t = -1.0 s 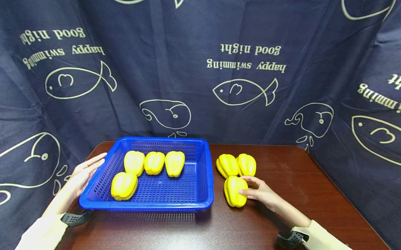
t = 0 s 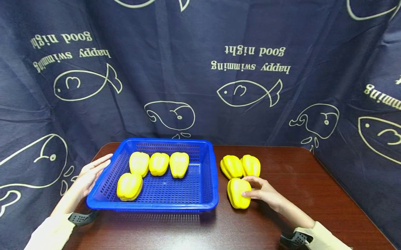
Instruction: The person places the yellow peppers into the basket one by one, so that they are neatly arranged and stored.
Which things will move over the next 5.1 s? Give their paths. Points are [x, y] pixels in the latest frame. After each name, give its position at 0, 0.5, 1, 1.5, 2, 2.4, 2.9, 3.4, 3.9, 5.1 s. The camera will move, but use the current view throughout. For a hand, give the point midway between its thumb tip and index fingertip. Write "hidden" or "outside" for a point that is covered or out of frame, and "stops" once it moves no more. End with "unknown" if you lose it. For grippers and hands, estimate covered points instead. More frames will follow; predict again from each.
yellow bell pepper: [239, 193] [239, 187] [240, 178] [236, 171] [226, 167] [209, 168] [192, 170] [178, 170] [168, 173] [154, 184]
right hand: [243, 188] [244, 182] [246, 174] [240, 166] [228, 162] [213, 163] [194, 163] [180, 163] [170, 166] [156, 179]

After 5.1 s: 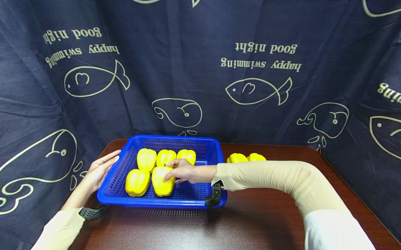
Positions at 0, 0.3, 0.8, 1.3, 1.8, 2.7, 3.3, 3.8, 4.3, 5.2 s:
right hand: [164, 176] [164, 177] [162, 179] [165, 181] [166, 179] [169, 169] [183, 160] [202, 152] [227, 140] [263, 144]

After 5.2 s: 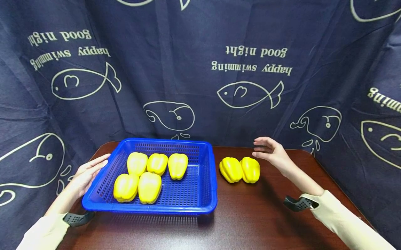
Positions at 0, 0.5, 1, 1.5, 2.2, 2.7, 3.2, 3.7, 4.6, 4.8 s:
yellow bell pepper: [250, 170] [250, 170] [250, 170] [250, 170] [252, 170] [253, 170] [254, 171] [255, 171] [256, 174] [256, 176]
right hand: [255, 148] [261, 156] [261, 160] [256, 162] [253, 165] [253, 167] [253, 167] [253, 168] [258, 168] [258, 169]

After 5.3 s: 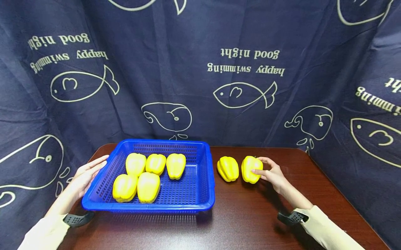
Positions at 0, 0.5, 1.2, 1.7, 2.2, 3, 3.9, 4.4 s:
yellow bell pepper: [252, 169] [248, 163] [232, 159] [217, 160] [202, 163] [183, 172] [173, 182] [174, 186]
right hand: [255, 165] [251, 159] [236, 154] [221, 156] [206, 159] [186, 166] [175, 177] [175, 181]

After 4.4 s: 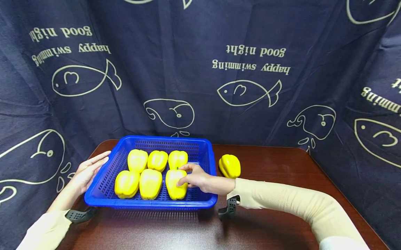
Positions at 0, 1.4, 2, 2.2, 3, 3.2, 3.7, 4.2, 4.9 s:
right hand: [178, 179] [177, 182] [178, 179] [178, 177] [192, 162] [200, 158] [218, 155] [233, 151] [235, 156]

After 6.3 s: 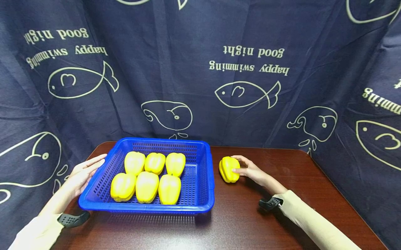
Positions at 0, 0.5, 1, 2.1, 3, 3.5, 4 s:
yellow bell pepper: [229, 169] [230, 170] [230, 165] [222, 143] [184, 143] [171, 142] [162, 145]
right hand: [233, 165] [234, 166] [234, 162] [227, 140] [191, 136] [178, 136] [168, 138]

